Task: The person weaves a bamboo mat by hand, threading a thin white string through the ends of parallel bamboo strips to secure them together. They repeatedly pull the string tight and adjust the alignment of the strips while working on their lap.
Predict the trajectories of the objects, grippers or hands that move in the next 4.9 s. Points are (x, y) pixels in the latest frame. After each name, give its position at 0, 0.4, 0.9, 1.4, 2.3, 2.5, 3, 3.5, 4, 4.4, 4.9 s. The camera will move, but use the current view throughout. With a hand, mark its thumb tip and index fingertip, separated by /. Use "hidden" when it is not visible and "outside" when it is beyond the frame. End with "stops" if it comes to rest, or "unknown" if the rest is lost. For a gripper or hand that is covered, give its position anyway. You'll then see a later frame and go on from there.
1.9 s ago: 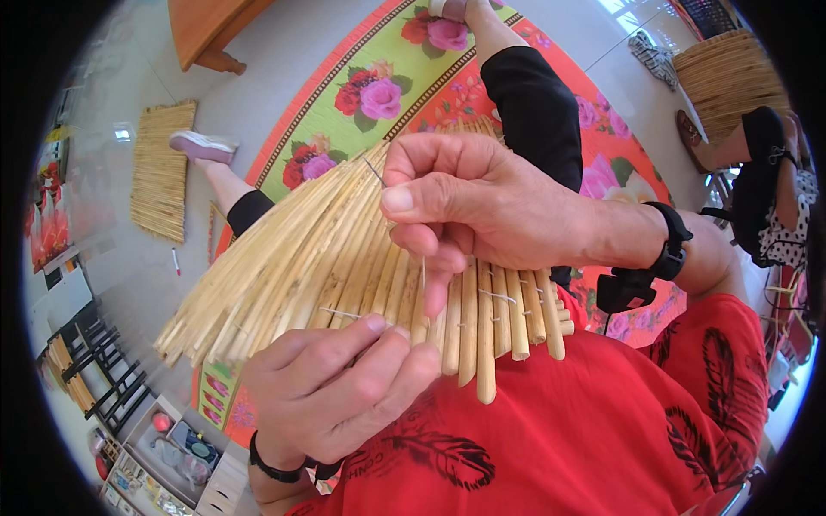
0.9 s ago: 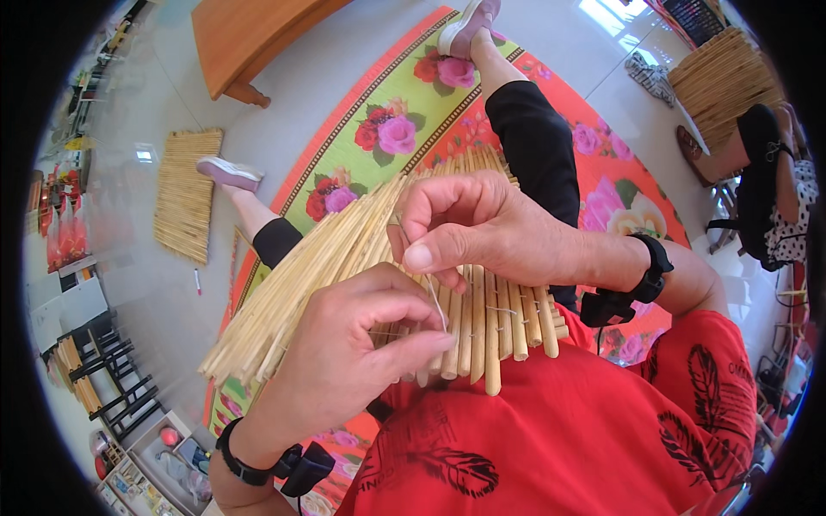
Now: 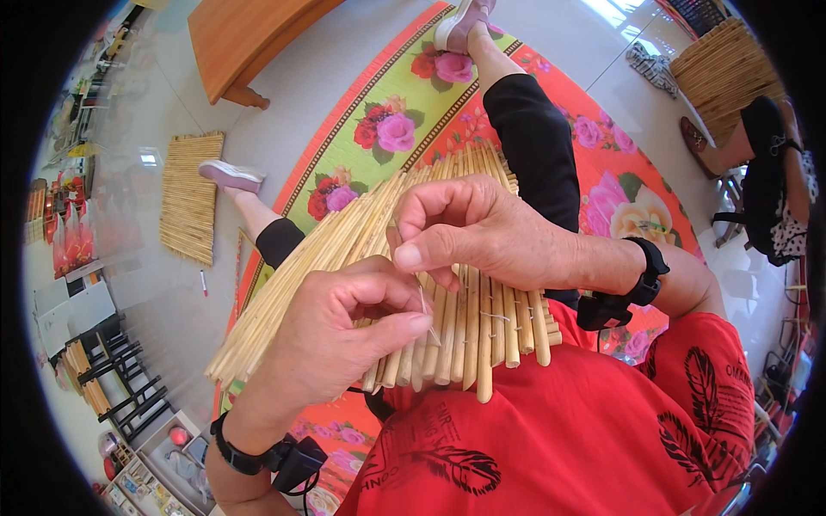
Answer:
bamboo stick mat: (370, 245) (370, 245) (370, 245) (370, 245) (370, 245) (370, 245) (390, 281) (388, 280) (389, 280) (377, 274) (320, 242)
needle with white string: (399, 235) (400, 235) (399, 237) (400, 239) (402, 242) (418, 236) (450, 325) (450, 335) (448, 334) (429, 330) (290, 200)
left hand: (422, 321)/(421, 315) (420, 329)/(419, 324) (420, 334)/(416, 328) (426, 332)/(419, 328) (394, 299)/(378, 291) (425, 403)/(408, 369) (407, 372)/(420, 357) (409, 372)/(423, 358) (406, 373)/(419, 357) (396, 363)/(406, 345) (271, 266)/(253, 223)
right hand: (402, 257)/(411, 256) (404, 257)/(413, 256) (400, 259)/(412, 257) (401, 259)/(411, 261) (410, 221)/(415, 233) (422, 214)/(427, 228) (475, 320)/(475, 305) (485, 327)/(459, 328) (489, 329)/(461, 328) (463, 314)/(465, 307) (316, 177)/(294, 199)

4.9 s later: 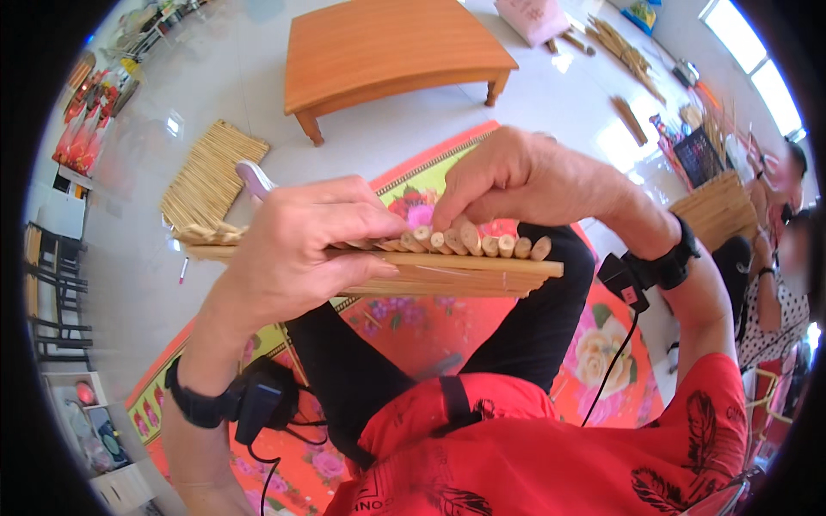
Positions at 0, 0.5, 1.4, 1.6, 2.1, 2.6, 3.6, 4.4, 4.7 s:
bamboo stick mat: (407, 271) (398, 242) (403, 242) (407, 240) (403, 247) (408, 245) (381, 292) (402, 309) (404, 309)
needle with white string: (431, 227) hidden hidden hidden hidden hidden hidden hidden (434, 348)
left hand: (384, 267)/(401, 228) (376, 222)/(373, 164) (395, 213)/(397, 170) (381, 211)/(390, 170) (379, 215)/(388, 176) (383, 215)/(393, 176) (398, 368)/(417, 347) (384, 425)/(406, 416) (390, 413)/(410, 413)
right hand: (460, 222)/(434, 228) (459, 179)/(432, 181) (466, 182)/(443, 181) (467, 183)/(444, 181) (455, 194)/(443, 190) (466, 187)/(444, 186) (466, 337)/(460, 321) (491, 373)/(489, 358) (476, 338)/(476, 325)

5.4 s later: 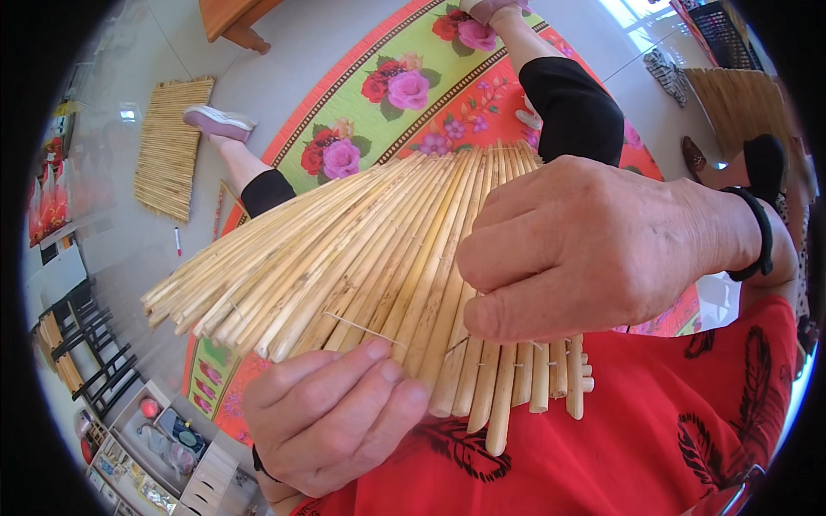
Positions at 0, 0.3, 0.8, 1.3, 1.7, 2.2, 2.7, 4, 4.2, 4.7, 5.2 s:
bamboo stick mat: (387, 264) (390, 264) (314, 209) (324, 185) (337, 176) (339, 169) (344, 161) (361, 137) (366, 190) (345, 258) (375, 260)
needle with white string: (458, 342) (458, 342) (429, 173) (408, 77) (414, 67) (413, 58) hidden hidden hidden (439, 309) (455, 322)
left hand: (394, 399)/(415, 390) (397, 397)/(418, 387) (359, 236)/(289, 151) (318, 145)/(293, 86) (345, 133)/(319, 75) (346, 120)/(326, 60) (341, 105)/(334, 45) (354, 135)/(341, 74) (354, 210)/(332, 160) (389, 352)/(403, 334) (401, 386)/(437, 365)
right hand: (514, 323)/(501, 299) (518, 326)/(505, 298) (479, 139)/(449, 145) (447, 58)/(421, 68) (455, 56)/(432, 57) (460, 50)/(435, 56) (477, 43)/(440, 46) (490, 73)/(453, 67) (478, 154)/(447, 144) (497, 336)/(482, 313) (526, 360)/(521, 344)

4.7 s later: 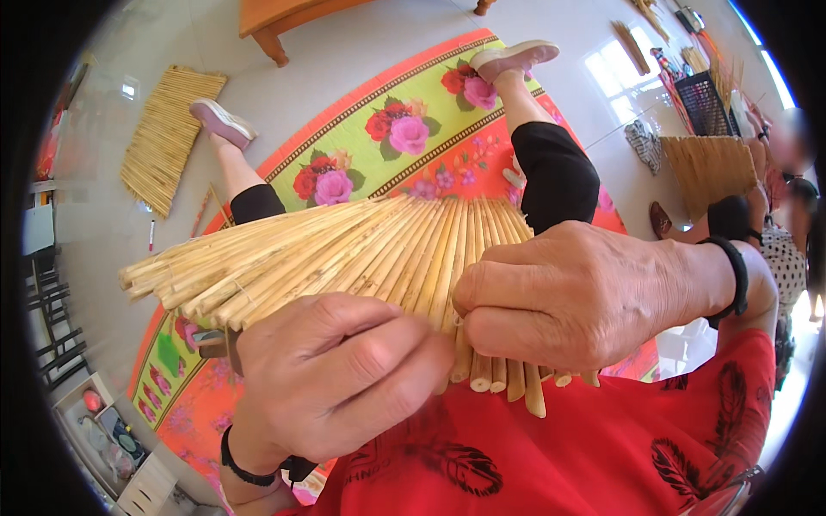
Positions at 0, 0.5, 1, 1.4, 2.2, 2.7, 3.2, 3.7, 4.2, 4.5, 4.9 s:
bamboo stick mat: (381, 264) (400, 274) (406, 271) (411, 270) (410, 277) (416, 272) (424, 266) (418, 230) (360, 127) (341, 125) (322, 130)
needle with white string: (460, 322) (478, 332) (500, 343) (488, 350) (486, 348) (485, 347) (493, 348) (490, 264) hidden hidden hidden
left hand: (406, 362)/(433, 339) (408, 399)/(455, 374) (422, 393)/(461, 367) (428, 387)/(462, 368) (415, 406)/(443, 399) (415, 399)/(439, 382) (415, 395)/(435, 374) (400, 295)/(428, 271) (371, 87)/(404, 34) (364, 84)/(392, 35) (359, 91)/(384, 38)
right hand: (508, 349)/(502, 326) (531, 373)/(533, 353) (525, 348)/(483, 331) (516, 356)/(508, 339) (569, 389)/(545, 363) (526, 328)/(519, 324) (536, 326)/(528, 326) (527, 255)/(516, 245) (507, 64)/(473, 59) (503, 54)/(465, 48) (491, 58)/(461, 57)

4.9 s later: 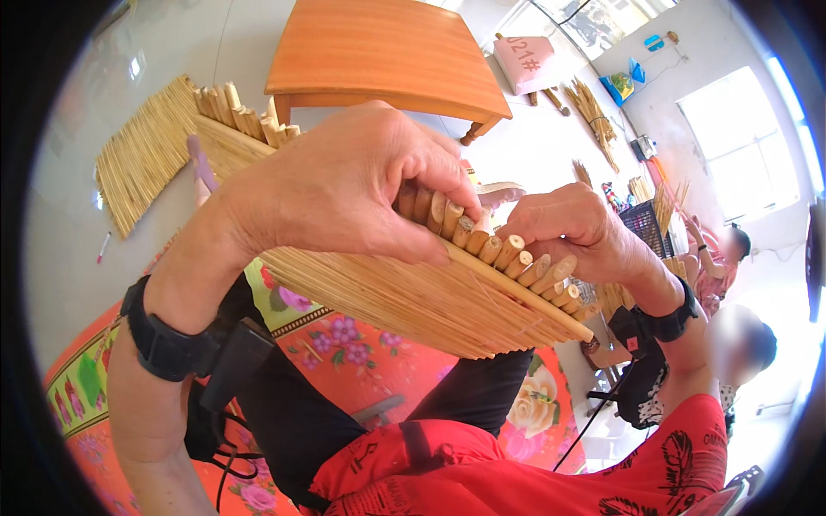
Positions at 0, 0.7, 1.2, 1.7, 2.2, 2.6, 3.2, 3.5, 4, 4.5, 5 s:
bamboo stick mat: (387, 277) (396, 281) (402, 284) (421, 325) (385, 396) (415, 401) (413, 355) (411, 345) (411, 321) (417, 322) (425, 329)
needle with white string: hidden hidden hidden (482, 325) (443, 460) (454, 420) hidden hidden hidden hidden hidden
left hand: (431, 256)/(460, 215) (446, 259)/(470, 218) (444, 270)/(484, 232) (417, 343)/(453, 308) (373, 477)/(398, 460) (369, 423)/(403, 415) (434, 341)/(471, 309) (444, 330)/(476, 297) (454, 300)/(472, 257) (447, 295)/(476, 259) (445, 301)/(477, 265)
right hand: (520, 247)/(501, 242) (513, 260)/(498, 244) (525, 269)/(510, 259) (520, 332)/(497, 321) (483, 443)/(473, 434) (488, 413)/(475, 397) (510, 325)/(495, 319) (511, 315)/(495, 309) (525, 285)/(508, 277) (561, 299)/(506, 266) (573, 375)/(519, 277)

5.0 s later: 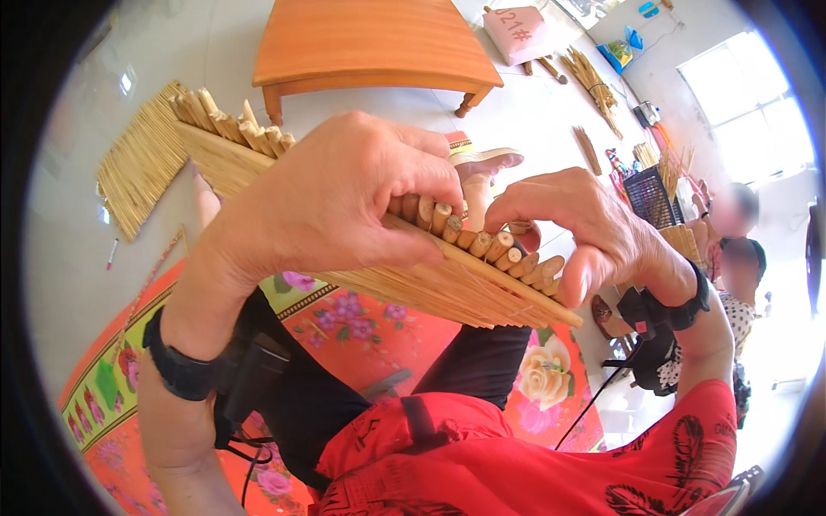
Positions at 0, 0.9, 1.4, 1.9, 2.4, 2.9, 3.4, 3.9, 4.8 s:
bamboo stick mat: (400, 277) (399, 282) (408, 285) (422, 292) (427, 291) (424, 289) (409, 281) (441, 270) (476, 293)
left hand: (422, 250)/(448, 210) (423, 263)/(433, 223) (414, 268)/(431, 227) (409, 282)/(426, 241) (413, 283)/(431, 238) (411, 287)/(425, 242) (389, 257)/(403, 212) (438, 298)/(452, 283) (468, 351)/(511, 324)
right hand: (553, 317)/(500, 225) (498, 315)/(463, 181) (503, 297)/(464, 205) (501, 306)/(450, 185) (496, 313)/(447, 184) (495, 325)/(450, 204) (538, 260)/(487, 159) (494, 322)/(478, 305) (490, 350)/(491, 329)

